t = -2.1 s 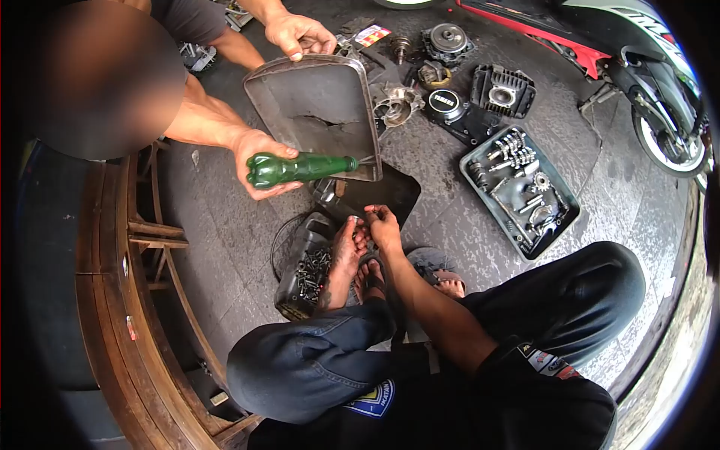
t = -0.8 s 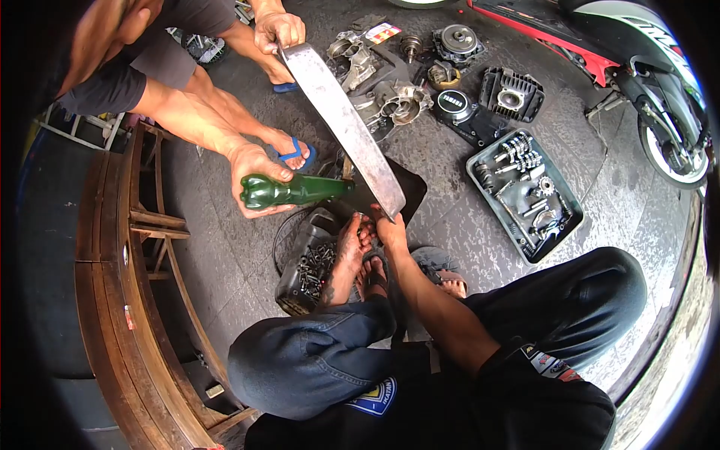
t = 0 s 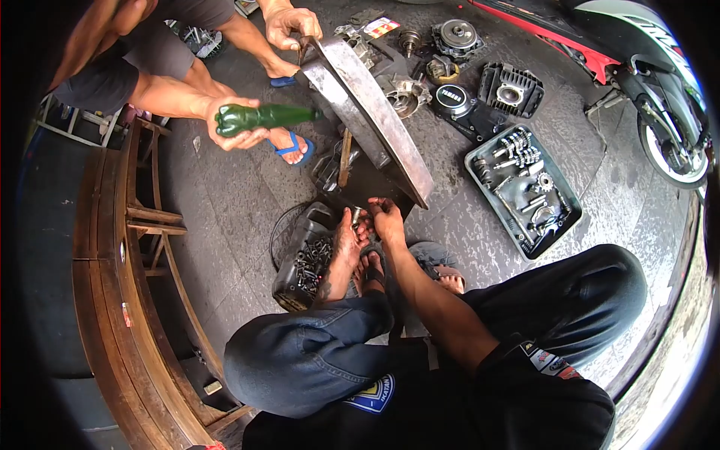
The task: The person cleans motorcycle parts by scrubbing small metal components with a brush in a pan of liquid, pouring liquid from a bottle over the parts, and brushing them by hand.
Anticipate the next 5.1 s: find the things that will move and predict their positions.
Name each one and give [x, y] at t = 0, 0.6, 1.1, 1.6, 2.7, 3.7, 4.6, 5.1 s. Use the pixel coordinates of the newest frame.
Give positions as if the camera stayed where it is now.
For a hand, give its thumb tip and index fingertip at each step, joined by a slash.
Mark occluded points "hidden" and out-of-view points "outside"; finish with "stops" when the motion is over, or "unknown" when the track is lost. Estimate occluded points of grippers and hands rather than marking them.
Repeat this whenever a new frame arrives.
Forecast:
wooden-handled paintbrush: hidden hidden hidden [382, 222] [370, 165] [401, 155] [401, 167] [402, 174]
handful of small metal bushings: [358, 216] [358, 217] [361, 218] [336, 221] [367, 193] hidden [353, 182] [367, 196]
left hand: [346, 208]/[364, 214] [346, 208]/[364, 214] [343, 209]/[354, 203] [322, 207]/[332, 208] [340, 185]/[355, 183] [382, 184]/[380, 181] [345, 175]/[354, 172] [358, 182]/[363, 179]
right hand: [373, 205]/[373, 201] [373, 204]/[372, 202] [352, 202]/[347, 199] [384, 202]/[379, 198] [361, 169]/[364, 165] [392, 156]/[398, 155] [388, 179]/[391, 175] [389, 170]/[395, 167]

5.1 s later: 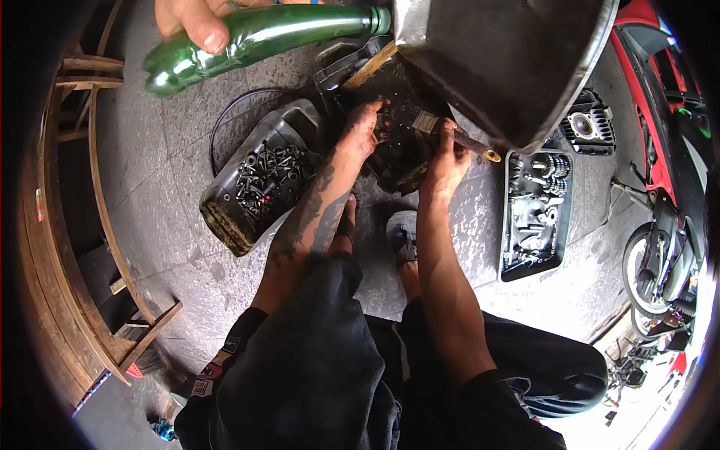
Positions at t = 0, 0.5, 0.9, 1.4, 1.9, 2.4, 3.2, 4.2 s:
wooden-handled paintbrush: [457, 137] [437, 116] [438, 106] [434, 105] [428, 129] [425, 114] [430, 116] [432, 115]
handful of small metal bushings: [380, 124] [381, 122] [387, 123] [386, 122] [372, 110] [385, 121] stops
left hand: [378, 99]/[388, 100] [377, 100]/[391, 98] [377, 97]/[393, 97] [380, 95]/[395, 99] [360, 81]/[369, 84] [378, 100]/[385, 98] [375, 99]/[390, 106] [358, 99]/[387, 103]
right hand: [447, 123]/[450, 119] [423, 108]/[431, 113] [416, 103]/[422, 105] [413, 101]/[423, 102] [414, 127]/[421, 129] [405, 108]/[406, 104] [408, 115]/[413, 114] [409, 118]/[413, 114]

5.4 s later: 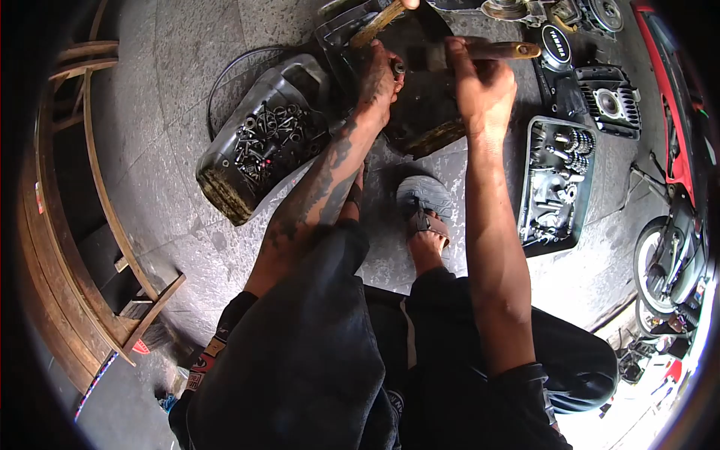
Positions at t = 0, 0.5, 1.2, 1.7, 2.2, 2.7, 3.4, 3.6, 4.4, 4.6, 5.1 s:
green plastic bottle: hidden hidden [502, 19] [502, 19] [502, 19] [502, 19] [512, 2] [508, 3] [555, 140] [556, 115] [541, 119]
wooden-handled paintbrush: [475, 53] [463, 76] [464, 67] [476, 49] [462, 31] [458, 45] [407, 140] stops
handful of small metal bushings: [397, 70] [389, 67] [382, 73] [392, 72] hidden hidden [390, 61] [389, 75] [414, 74] stops
left hand: [380, 39]/[399, 59] [375, 36]/[396, 48] [352, 35]/[379, 43] [363, 31]/[399, 43] [374, 21]/[407, 38] [368, 21]/[396, 39] [379, 28]/[397, 37] [377, 42]/[399, 47] [397, 49]/[420, 50] stops
right hand: [446, 50]/[450, 55] [439, 79]/[445, 82] [438, 66]/[439, 62] [442, 42]/[447, 43] [447, 30]/[458, 34] [448, 39]/[454, 43] [478, 30]/[510, 23] [475, 24]/[507, 26] [574, 171]/[579, 128] [580, 151]/[583, 115] [575, 154]/[580, 117]

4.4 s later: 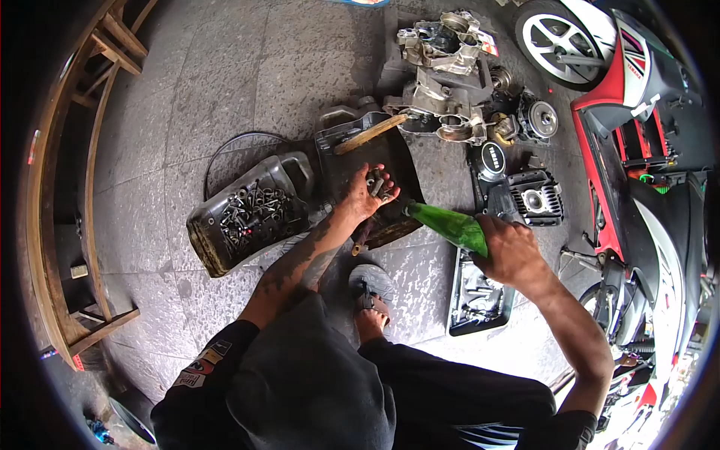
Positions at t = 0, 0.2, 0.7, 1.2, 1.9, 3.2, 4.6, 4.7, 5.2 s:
green plastic bottle: [452, 227] [449, 214] [437, 217] [451, 222] [414, 233] [444, 233] [443, 230] stops
right hand: [481, 251]/[485, 222] [483, 236]/[487, 213] [477, 238]/[481, 215] [486, 249]/[493, 219] [461, 257]/[467, 226] [464, 256]/[472, 234] [473, 252]/[480, 228] stops

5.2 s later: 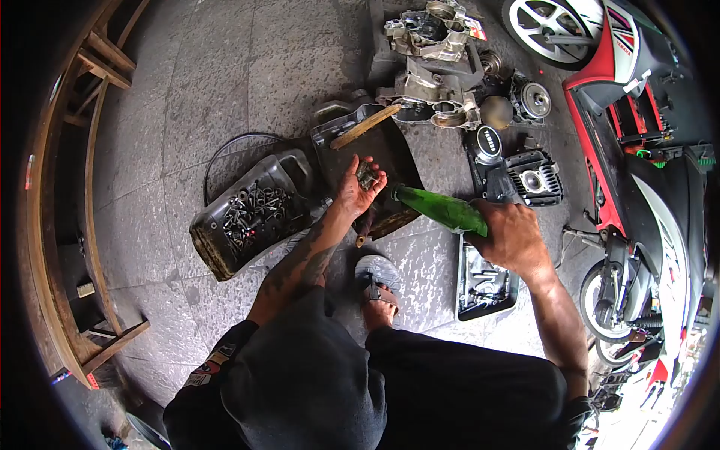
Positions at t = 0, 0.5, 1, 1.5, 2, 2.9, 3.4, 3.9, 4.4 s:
green plastic bottle: [443, 210] [444, 216] [446, 211] [446, 211] [449, 208] [453, 208] [453, 213] [453, 209] [461, 222]
right hand: [478, 232]/[481, 206] [476, 234]/[482, 212] [477, 234]/[481, 207] [480, 232]/[483, 209] [484, 231]/[486, 204] [488, 229]/[490, 207] [488, 231]/[491, 208] [487, 232]/[488, 205] [493, 252]/[497, 226]

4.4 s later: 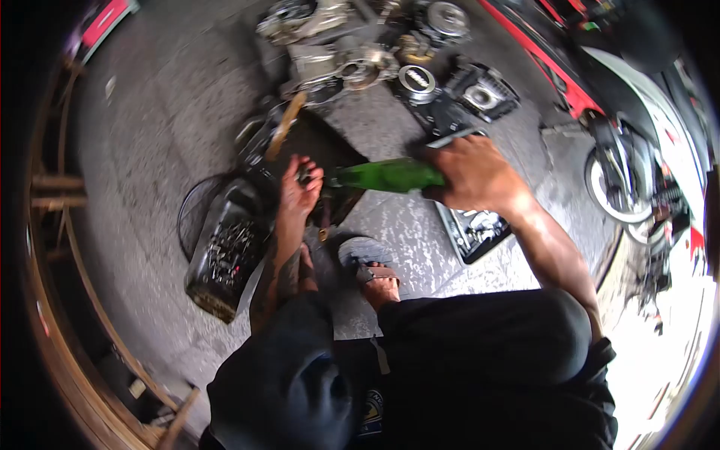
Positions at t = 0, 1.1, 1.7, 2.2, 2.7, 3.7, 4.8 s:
green plastic bottle: [388, 177] [371, 222] [377, 217] stops
handful of small metal bushings: [305, 175] hidden hidden hidden [462, 213] hidden hidden
left hand: [292, 157]/[305, 160] [337, 164]/[321, 172] [470, 200]/[472, 201] [449, 207]/[457, 206] [463, 188]/[471, 191] [292, 208]/[294, 203] [376, 167]/[376, 165]
right hand: [438, 191]/[432, 162] [379, 235]/[390, 205] [465, 291]/[479, 274] [465, 301]/[470, 288] [461, 298]/[463, 286] [459, 211]/[457, 210] [457, 213]/[457, 209]

